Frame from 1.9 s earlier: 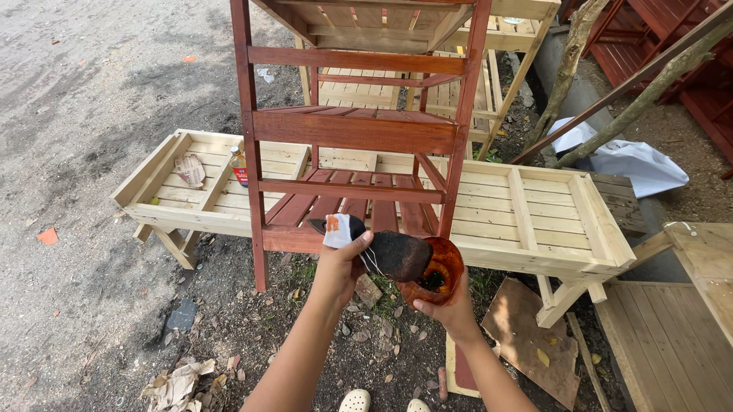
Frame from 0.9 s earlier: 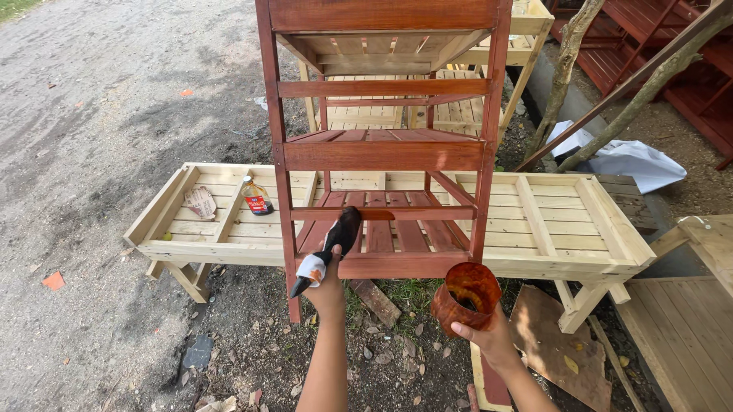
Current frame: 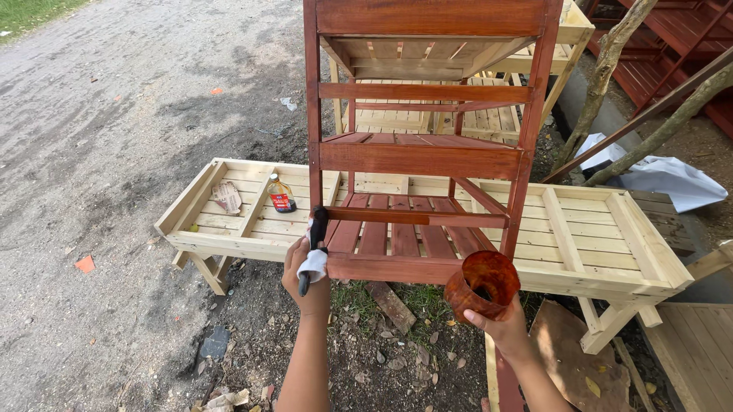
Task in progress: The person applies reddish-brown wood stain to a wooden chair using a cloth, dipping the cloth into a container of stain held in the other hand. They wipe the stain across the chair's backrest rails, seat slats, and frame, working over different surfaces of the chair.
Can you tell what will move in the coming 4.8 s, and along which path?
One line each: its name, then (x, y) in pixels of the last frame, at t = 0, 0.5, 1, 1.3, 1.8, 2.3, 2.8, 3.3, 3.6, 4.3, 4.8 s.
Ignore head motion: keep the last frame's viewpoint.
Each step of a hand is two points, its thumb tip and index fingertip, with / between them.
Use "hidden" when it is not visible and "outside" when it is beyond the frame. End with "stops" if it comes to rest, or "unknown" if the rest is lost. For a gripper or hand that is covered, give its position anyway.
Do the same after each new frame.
black paintbrush wrapped in white cloth: (315, 250) (408, 241) (506, 248) (441, 245) (306, 271) (447, 260) (453, 240) (451, 245) (458, 247) (454, 248) (462, 251)
red-stained plastic container: (482, 287) (557, 310) (582, 338) (588, 337) (554, 342) (493, 333) (474, 324) (475, 327) (473, 328) (477, 331) (478, 334)
left hand: (318, 251)/(307, 236) (423, 252)/(405, 235) (519, 264)/(509, 241) (443, 247)/(436, 234) (316, 268)/(300, 270) (446, 253)/(447, 254) (451, 231)/(452, 231) (459, 239)/(456, 242) (466, 242)/(463, 243) (448, 240)/(455, 242) (469, 247)/(466, 254)
right hand: (468, 312)/(488, 272) (540, 338)/(562, 301) (566, 365)/(582, 324) (571, 364)/(590, 323) (535, 365)/(558, 328) (489, 363)/(489, 329) (473, 357)/(479, 309) (475, 356)/(475, 310) (474, 362)/(477, 311) (481, 365)/(480, 318) (482, 367)/(478, 322)

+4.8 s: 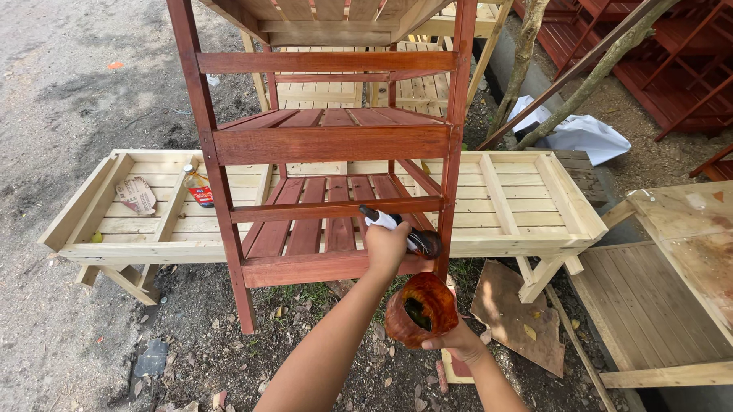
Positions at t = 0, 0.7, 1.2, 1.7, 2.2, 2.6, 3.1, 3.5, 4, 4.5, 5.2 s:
black paintbrush wrapped in white cloth: (400, 230) (401, 227) (336, 218) (305, 242) (371, 242) (250, 246) (281, 250) (269, 235) (264, 231) (260, 230) (269, 228)
red-stained plastic container: (421, 310) (416, 309) (412, 300) (406, 298) (403, 295) (401, 293) (388, 290) (391, 286) (388, 286) (382, 287) (380, 289)
left hand: (406, 225)/(404, 232) (413, 222)/(409, 226) (346, 218)/(334, 217) (317, 254)/(305, 245) (374, 247)/(376, 237) (260, 252)/(262, 240) (274, 256)/(273, 253) (280, 240)/(273, 225) (274, 228)/(264, 222) (276, 225)/(266, 224) (273, 229)/(271, 227)
right hand: (427, 343)/(422, 298) (421, 344)/(420, 289) (418, 333)/(412, 293) (412, 329)/(402, 293) (410, 327)/(401, 292) (407, 325)/(399, 288) (396, 323)/(389, 285) (398, 316)/(389, 280) (395, 316)/(387, 283) (390, 318)/(383, 281) (387, 319)/(379, 281)

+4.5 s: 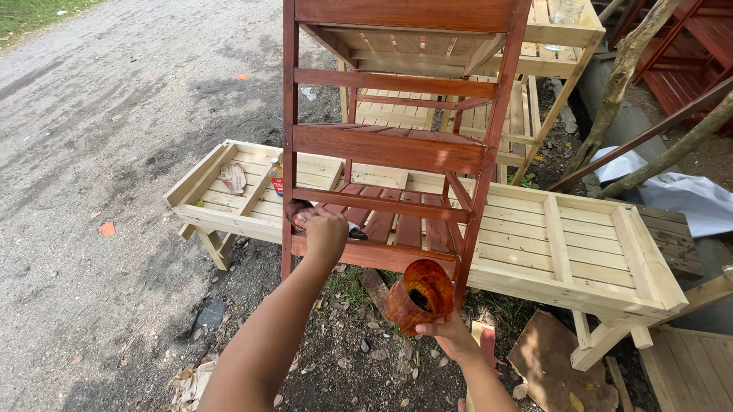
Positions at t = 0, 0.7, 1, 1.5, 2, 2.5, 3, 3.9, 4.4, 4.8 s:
black paintbrush wrapped in white cloth: (324, 222) (332, 221) (330, 224) (336, 212) (342, 161) (346, 146) (350, 165) (321, 161) (322, 246) (327, 229)
left hand: (337, 220)/(330, 218) (334, 223)/(333, 222) (336, 226)/(330, 216) (330, 221)/(324, 217) (325, 168)/(329, 167) (329, 162)/(330, 159) (337, 175)/(338, 174) (321, 170)/(319, 161) (325, 258)/(327, 247) (336, 237)/(332, 228)

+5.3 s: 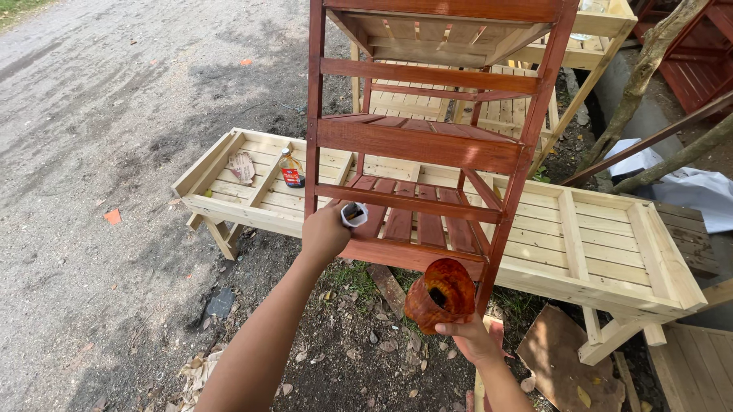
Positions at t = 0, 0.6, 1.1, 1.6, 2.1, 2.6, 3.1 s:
black paintbrush wrapped in white cloth: (349, 215) (349, 142) (501, 164) (497, 221) (344, 222) (414, 242) (512, 263)
red-stained plastic container: (440, 295) (443, 298) (445, 300) (449, 306) (455, 307) (495, 331) (544, 346)
left hand: (356, 224)/(350, 213) (349, 153)/(338, 150) (487, 187)/(481, 179) (505, 233)/(501, 216) (353, 222)/(343, 217) (430, 254)/(416, 240) (518, 278)/(513, 261)
right hand: (441, 325)/(442, 290) (443, 327)/(444, 293) (442, 331)/(447, 292) (446, 336)/(451, 297) (455, 337)/(456, 301) (497, 365)/(500, 320) (545, 380)/(546, 335)

